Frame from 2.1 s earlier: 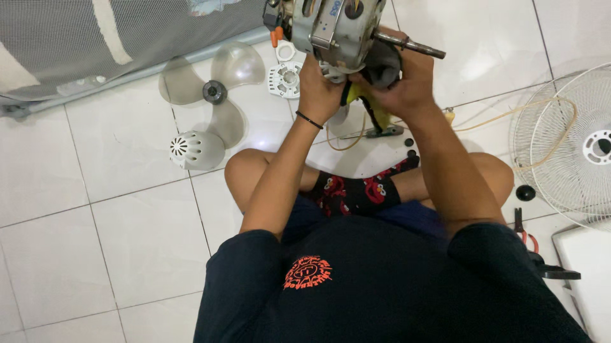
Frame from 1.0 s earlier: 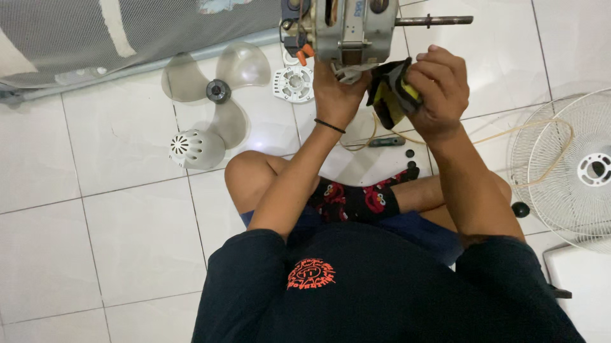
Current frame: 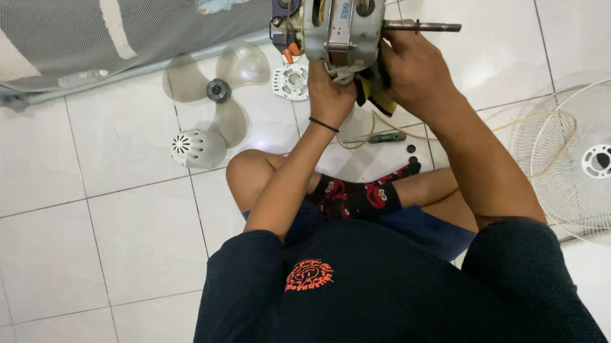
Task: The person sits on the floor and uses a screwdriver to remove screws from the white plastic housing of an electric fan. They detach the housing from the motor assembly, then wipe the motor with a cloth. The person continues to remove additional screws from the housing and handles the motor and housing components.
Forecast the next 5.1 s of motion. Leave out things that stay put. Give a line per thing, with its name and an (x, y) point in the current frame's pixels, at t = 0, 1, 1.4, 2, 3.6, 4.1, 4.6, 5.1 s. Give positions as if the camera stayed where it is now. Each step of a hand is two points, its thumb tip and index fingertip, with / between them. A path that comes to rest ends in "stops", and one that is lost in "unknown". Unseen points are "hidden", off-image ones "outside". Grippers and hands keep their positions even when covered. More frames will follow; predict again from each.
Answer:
metal fan motor with white plastic neck: (339, 30) (327, 23) (352, 31) (369, 30) (358, 18) (368, 68) (302, 44) (286, 25)
yellow and gray cloth: (376, 86) (386, 96) (352, 108) (365, 102) (430, 61) (431, 66) stops
left hand: (353, 73)/(335, 54) (348, 67)/(323, 50) (350, 82)/(351, 64) (359, 86)/(338, 35) (372, 70)/(340, 41) (374, 84)/(360, 65) (348, 84)/(330, 66) (338, 72)/(325, 63)
right hand: (375, 74)/(374, 44) (399, 68)/(396, 67) (354, 87)/(351, 65) (364, 74)/(369, 68) (468, 43)/(475, 30) unknown

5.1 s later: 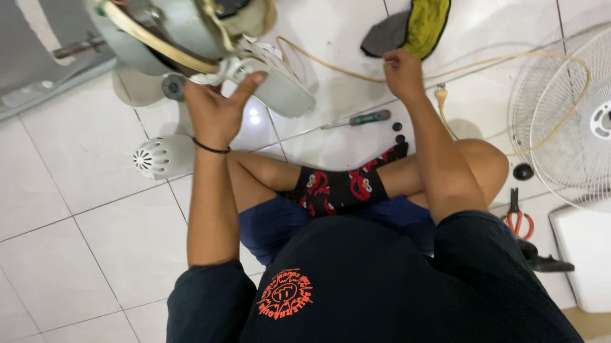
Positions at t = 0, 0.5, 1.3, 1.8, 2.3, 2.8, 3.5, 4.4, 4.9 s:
metal fan motor with white plastic neck: (177, 29) (206, 25) (252, 36) (214, 40) (182, 63) (206, 40) (199, 48) (192, 36) (199, 41)
small metal screw: hidden hidden hidden (273, 79) (289, 84) (278, 65) (269, 67) (246, 80) (243, 79)
left hand: (261, 75)/(244, 66) (264, 82)/(248, 70) (271, 95)/(249, 54) (273, 82)/(253, 65) (261, 87)/(251, 77) (267, 76)/(255, 60) (247, 67)/(242, 61) (232, 54)/(243, 49) (233, 55)/(238, 43)
right hand: (385, 63)/(386, 56) (336, 59)/(335, 59) (298, 71)/(305, 56) (280, 84)/(281, 76) (289, 86)/(289, 79) (280, 72)/(281, 59) (269, 72)/(271, 63) (248, 83)/(246, 75) (248, 82)/(246, 75)

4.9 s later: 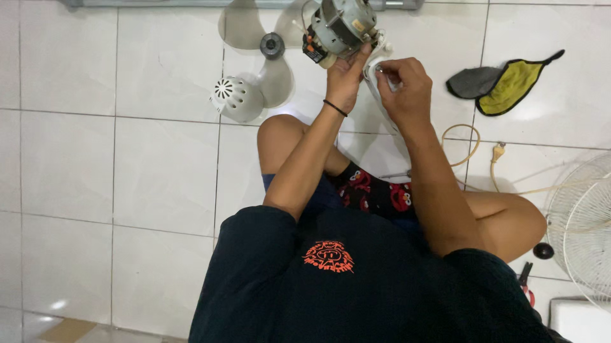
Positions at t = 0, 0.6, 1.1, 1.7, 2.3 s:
left hand: (365, 49)/(368, 43) (365, 50)/(369, 46) (367, 53)/(369, 43) (368, 54)/(370, 45) (369, 72)/(371, 45)

